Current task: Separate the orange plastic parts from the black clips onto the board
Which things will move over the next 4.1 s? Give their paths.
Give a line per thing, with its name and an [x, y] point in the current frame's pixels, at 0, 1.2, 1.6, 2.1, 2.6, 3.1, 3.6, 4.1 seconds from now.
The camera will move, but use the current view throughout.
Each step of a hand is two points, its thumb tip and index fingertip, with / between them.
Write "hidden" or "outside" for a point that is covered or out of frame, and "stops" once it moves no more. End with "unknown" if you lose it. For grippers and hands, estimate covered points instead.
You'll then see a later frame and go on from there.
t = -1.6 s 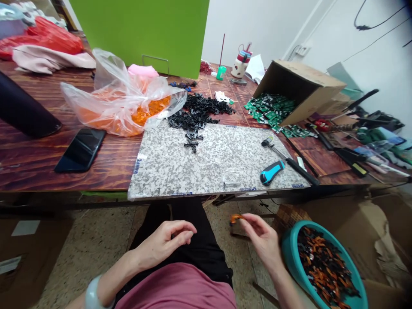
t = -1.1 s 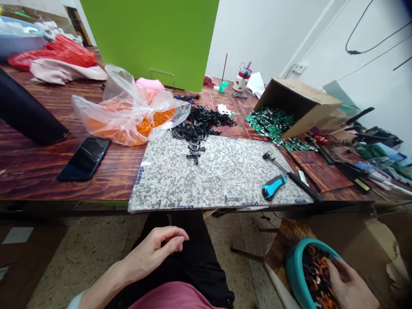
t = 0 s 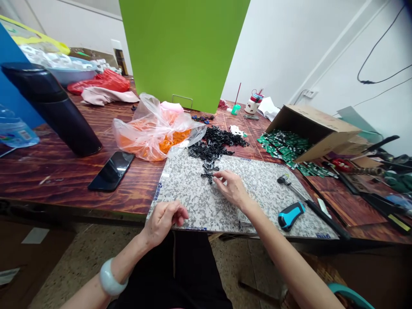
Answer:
black plastic clip: [207, 175] [198, 195] [194, 200] [193, 200] [193, 203] stops
small metal pin: hidden hidden hidden hidden hidden hidden [201, 208] [193, 211]
left hand: [179, 201]/[187, 220] [190, 201]/[194, 195] [192, 199]/[196, 200] [193, 200]/[195, 199] [189, 204]/[196, 204] [189, 207]/[197, 207] [192, 209]/[199, 220] [191, 210]/[194, 227]
right hand: [215, 179]/[213, 178] [204, 185]/[205, 185] [208, 195]/[208, 193] [237, 197]/[237, 199] [238, 192]/[237, 192] [241, 193]/[241, 195] [208, 214]/[205, 217] [198, 217]/[195, 221]

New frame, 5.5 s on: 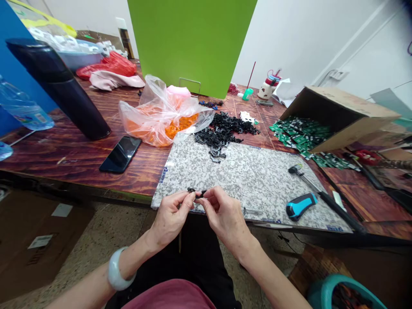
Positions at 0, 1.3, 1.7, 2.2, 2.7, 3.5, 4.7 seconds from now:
black plastic clip: [196, 193] [198, 204] [197, 201] [197, 199] [199, 195] [200, 196] [199, 214]
left hand: [195, 195]/[200, 203] [194, 202]/[201, 208] [195, 202]/[200, 210] [196, 197]/[204, 201] [198, 197]/[203, 206] [199, 198]/[204, 207] [201, 219]/[199, 234]
right hand: [202, 201]/[204, 202] [204, 211]/[208, 203] [203, 209]/[204, 198] [204, 206]/[201, 195] [207, 203]/[203, 202] [203, 209]/[197, 212] [205, 219]/[213, 213]

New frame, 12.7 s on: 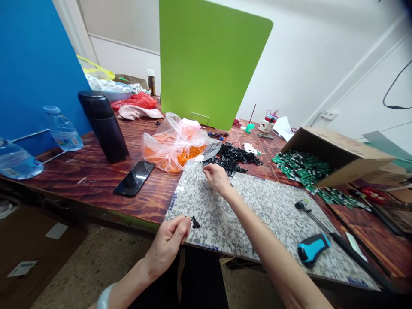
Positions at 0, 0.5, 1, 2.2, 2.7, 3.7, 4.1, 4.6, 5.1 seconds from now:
black plastic clip: [194, 222] [196, 211] [194, 209] [190, 208] [195, 216] [203, 237] [204, 238] [205, 241] [204, 246]
orange plastic part: hidden hidden [192, 162] [198, 173] [206, 219] [205, 242] [205, 243] [206, 247] [204, 250]
small clump of orange plastic parts: hidden hidden [196, 170] [218, 208] stops
left hand: [188, 218]/[183, 239] [191, 210]/[188, 226] [190, 206]/[188, 224] [186, 206]/[186, 222] [198, 223]/[196, 231] [206, 249]/[203, 262] [207, 251]/[203, 263] [205, 251]/[202, 270] [203, 256]/[204, 272]
right hand: [204, 171]/[203, 172] [180, 159]/[182, 156] [194, 158]/[192, 161] [197, 173]/[199, 174] [212, 220]/[211, 213] [214, 244]/[208, 238] [214, 246]/[208, 241] [215, 248]/[207, 244] [214, 255]/[208, 247]

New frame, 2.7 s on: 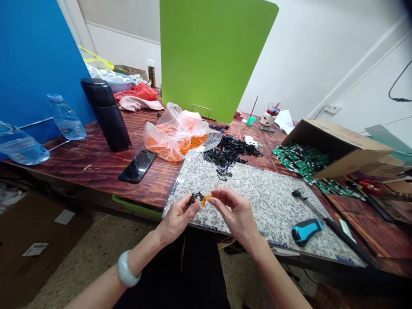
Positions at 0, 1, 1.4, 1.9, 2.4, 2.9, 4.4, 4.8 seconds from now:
black plastic clip: [196, 197] [203, 214] [204, 216] [205, 218] [204, 222] [205, 233] [207, 243] [206, 239]
orange plastic part: [206, 199] [205, 219] [205, 220] [206, 223] [204, 226] [206, 238] [207, 249] [209, 234]
left hand: [199, 203]/[197, 211] [205, 225]/[203, 236] [207, 226]/[204, 238] [205, 227]/[202, 243] [203, 230]/[204, 244] [204, 243]/[202, 259] [205, 252]/[201, 268] [195, 220]/[207, 253]
right hand: [211, 200]/[211, 194] [213, 220]/[207, 215] [213, 222]/[207, 217] [214, 223]/[207, 220] [213, 229]/[208, 222] [210, 240]/[207, 240] [212, 250]/[211, 257] [216, 235]/[214, 246]

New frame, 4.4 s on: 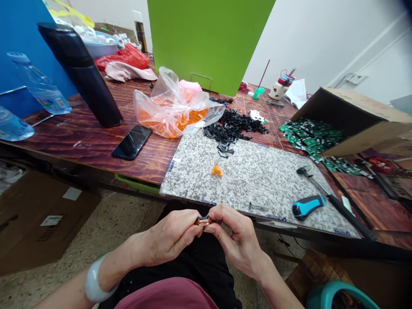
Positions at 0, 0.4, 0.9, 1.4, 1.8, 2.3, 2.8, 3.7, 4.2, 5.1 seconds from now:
black plastic clip: [203, 218] [202, 214] [207, 206] [206, 212] [200, 203] [191, 201] [191, 202] [190, 202] [194, 210] [197, 216]
orange plastic part: [203, 223] [206, 209] [207, 208] [206, 216] [202, 202] [192, 200] [192, 201] [192, 201] [195, 212] [195, 220]
small mallet with black handle: [331, 197] [331, 197] [331, 197] [331, 197] [331, 197] [334, 194] [244, 219] [247, 218] [285, 187] [303, 184]
left hand: [201, 227]/[197, 240] [191, 196]/[203, 227] [205, 211]/[206, 226] [201, 219]/[201, 231] [196, 207]/[195, 220] [191, 202]/[189, 214] [190, 204]/[190, 213] [190, 204]/[189, 214] [191, 213]/[193, 219] [191, 223]/[197, 225]
right hand: [208, 225]/[207, 231] [213, 210]/[211, 220] [212, 212]/[211, 220] [213, 222]/[208, 214] [261, 192]/[256, 187] [315, 177]/[321, 185] [230, 214]/[226, 218] [235, 210]/[225, 204] [277, 178]/[274, 179] [288, 178]/[288, 176]

